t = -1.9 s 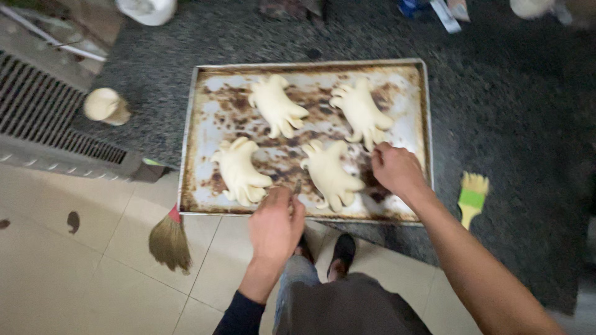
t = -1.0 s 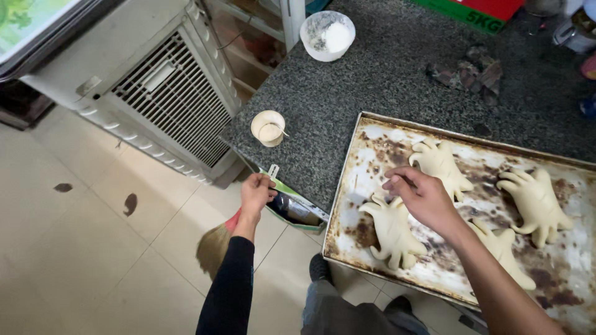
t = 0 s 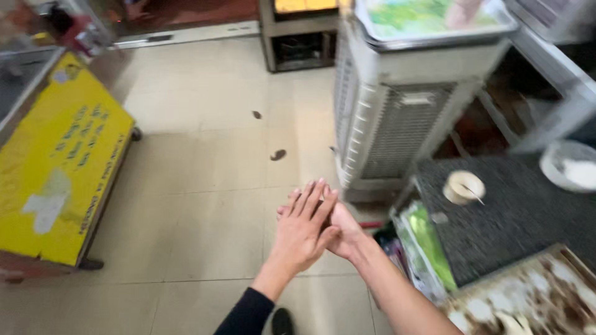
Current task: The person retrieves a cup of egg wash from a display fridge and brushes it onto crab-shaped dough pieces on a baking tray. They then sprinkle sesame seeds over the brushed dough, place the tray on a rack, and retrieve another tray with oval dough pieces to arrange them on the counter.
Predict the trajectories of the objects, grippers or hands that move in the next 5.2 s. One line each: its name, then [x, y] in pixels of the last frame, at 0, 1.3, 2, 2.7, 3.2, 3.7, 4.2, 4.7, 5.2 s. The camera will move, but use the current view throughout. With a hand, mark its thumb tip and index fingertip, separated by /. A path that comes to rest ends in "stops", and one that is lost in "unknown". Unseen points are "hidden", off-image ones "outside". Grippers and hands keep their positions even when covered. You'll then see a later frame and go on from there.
white cup of egg wash: hidden hidden hidden hidden hidden hidden [297, 30] [293, 57] [295, 25]
fogged glass sliding fridge door: [303, 6] [303, 6] [303, 6] [303, 6] outside outside outside outside outside
left hand: [339, 226]/[334, 191] [210, 73]/[206, 62] [258, 5]/[257, 1] [290, 9]/[283, 5] [283, 31]/[265, 28] [281, 34]/[264, 27] [290, 44]/[287, 44] [288, 56]/[284, 62] [284, 20]/[284, 31]
right hand: [324, 185]/[290, 196] [290, 51]/[284, 58] [315, 5]/[313, 12] outside/[327, 9] [321, 24]/[319, 33] [310, 32]/[307, 38] [315, 22]/[312, 25] [326, 26]/[324, 27] [316, 7]/[316, 11]

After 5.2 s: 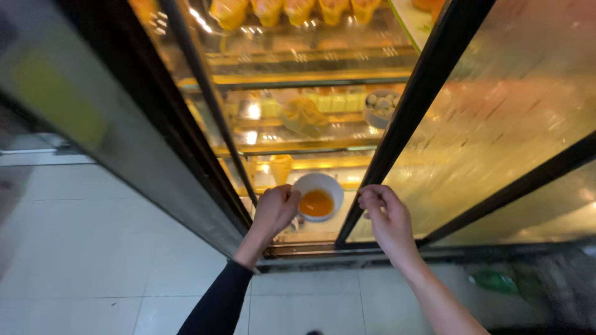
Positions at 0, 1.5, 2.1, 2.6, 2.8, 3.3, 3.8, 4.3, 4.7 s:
white cup of egg wash: [318, 197] [360, 228] [365, 241] [311, 205] [289, 194] [283, 210] [395, 234] outside outside
brown and green piping bags: hidden outside [229, 44] [92, 209] [33, 212] [143, 221] [282, 211] [443, 261] outside
fogged glass sliding fridge door: [498, 126] [498, 126] [498, 126] [449, 123] [435, 120] [437, 147] [491, 156] stops
left hand: [298, 190]/[295, 201] outside [223, 81]/[196, 58] [67, 253]/[80, 206] [27, 259]/[35, 205] [125, 262]/[135, 221] [239, 231]/[269, 192] [407, 262]/[440, 247] outside
right hand: [366, 193]/[361, 191] [384, 209]/[373, 171] [383, 231]/[359, 172] [327, 190]/[300, 130] [305, 178]/[277, 120] [295, 196]/[269, 145] [421, 229]/[390, 197] outside outside

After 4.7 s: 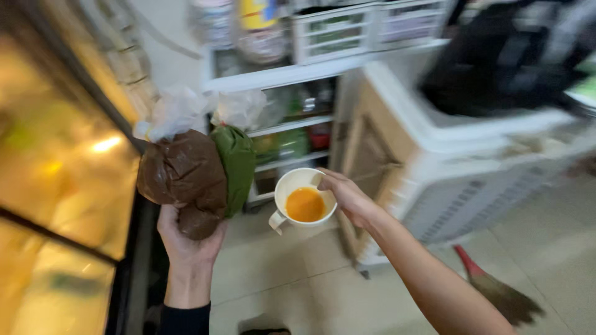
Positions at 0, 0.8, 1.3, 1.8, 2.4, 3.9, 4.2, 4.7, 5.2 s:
white cup of egg wash: [305, 197] outside outside outside outside outside outside outside outside
brown and green piping bags: [196, 172] outside outside outside outside outside stops
left hand: [179, 192]/[190, 170] outside outside outside outside outside outside outside outside
right hand: [321, 187]/[309, 173] outside outside outside outside outside outside outside outside

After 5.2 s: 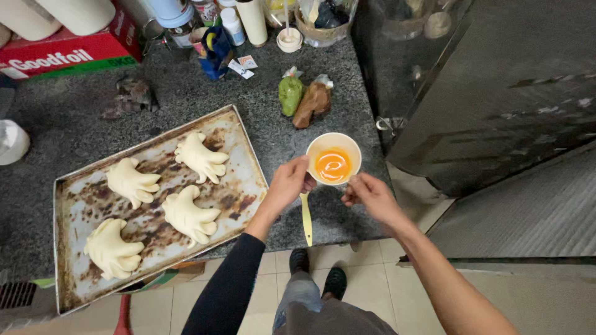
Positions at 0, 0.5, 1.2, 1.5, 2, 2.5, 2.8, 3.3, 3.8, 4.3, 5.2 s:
white cup of egg wash: [333, 159] [371, 164] [381, 165] [381, 166] [370, 167] [357, 167] [351, 166] [340, 164] [288, 179] [254, 191] [189, 183]
yellow and green pastry brush: [305, 209] [304, 201] [313, 189] [327, 210] [298, 192] [295, 210] [301, 209] [260, 178] [250, 174] [233, 179] [138, 176]
left hand: [305, 160]/[310, 170] [309, 217]/[314, 213] [317, 186]/[315, 186] [327, 219]/[326, 216] [305, 191]/[300, 194] [292, 208]/[293, 207] [299, 225]/[305, 210] [254, 175]/[261, 175] [261, 173]/[259, 170] [243, 182]/[241, 183] [142, 177]/[132, 169]
right hand: [353, 178]/[348, 190] [391, 180]/[384, 196] [400, 184]/[392, 198] [398, 184]/[390, 198] [388, 186]/[380, 201] [376, 184]/[371, 200] [371, 183]/[367, 199] [360, 179]/[357, 193] [311, 193]/[311, 204] [276, 201]/[279, 215] [210, 195]/[212, 205]

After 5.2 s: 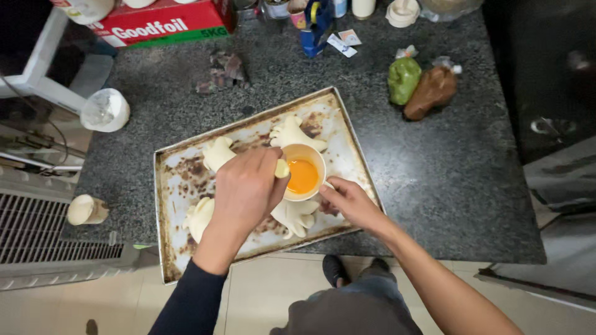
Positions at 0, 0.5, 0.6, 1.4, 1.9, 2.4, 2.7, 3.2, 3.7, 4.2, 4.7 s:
white cup of egg wash: [300, 172] [275, 176] [268, 176] [249, 162] [254, 176] [250, 170] [243, 169] [240, 165] [245, 168] [250, 171] [257, 171]
yellow and green pastry brush: [282, 169] [260, 150] [238, 155] [191, 196] [197, 198] [204, 255] [194, 250] [192, 249] [168, 209] [195, 210] [207, 211]
left hand: [286, 171]/[279, 161] [255, 163]/[244, 168] [245, 159]/[234, 167] [194, 192]/[193, 200] [192, 191]/[197, 196] [199, 259]/[204, 260] [194, 250]/[194, 242] [187, 247]/[189, 244] [175, 208]/[171, 210] [186, 212]/[192, 206] [200, 220]/[208, 214]
right hand: [322, 189]/[320, 198] [297, 191]/[293, 195] [289, 189]/[287, 195] [266, 181]/[265, 191] [267, 195]/[265, 207] [265, 190]/[264, 201] [258, 186]/[257, 198] [257, 182]/[255, 193] [262, 185]/[261, 196] [267, 189]/[266, 200] [273, 190]/[272, 202]

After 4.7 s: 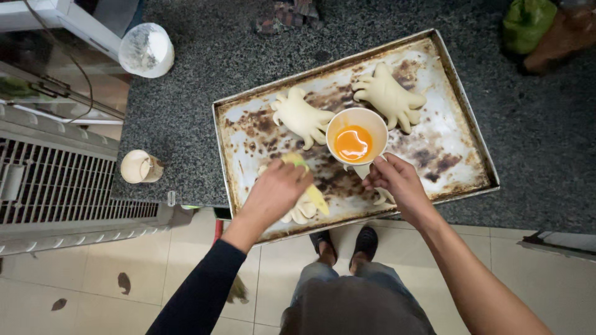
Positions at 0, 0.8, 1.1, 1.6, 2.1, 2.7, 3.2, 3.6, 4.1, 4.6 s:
white cup of egg wash: [357, 136] [368, 141] [365, 146] [356, 157] [341, 183] [326, 179] [336, 171] [343, 160] [357, 155] [361, 155]
yellow and green pastry brush: [305, 181] [299, 183] [302, 186] [284, 224] [252, 227] [239, 237] [266, 238] [292, 229] [284, 188] [284, 170]
left hand: [298, 191]/[306, 184] [307, 176]/[304, 187] [307, 182]/[304, 188] [296, 215]/[293, 216] [265, 228]/[262, 229] [249, 239]/[247, 240] [268, 236]/[270, 234] [284, 236]/[297, 224] [275, 194]/[284, 185] [275, 174]/[281, 168]
right hand: [378, 159]/[374, 172] [392, 163]/[388, 176] [389, 167]/[386, 180] [378, 180]/[373, 195] [358, 211]/[351, 223] [342, 208]/[336, 217] [355, 197]/[347, 206] [364, 185]/[359, 199] [380, 179]/[375, 192] [384, 177]/[380, 190]

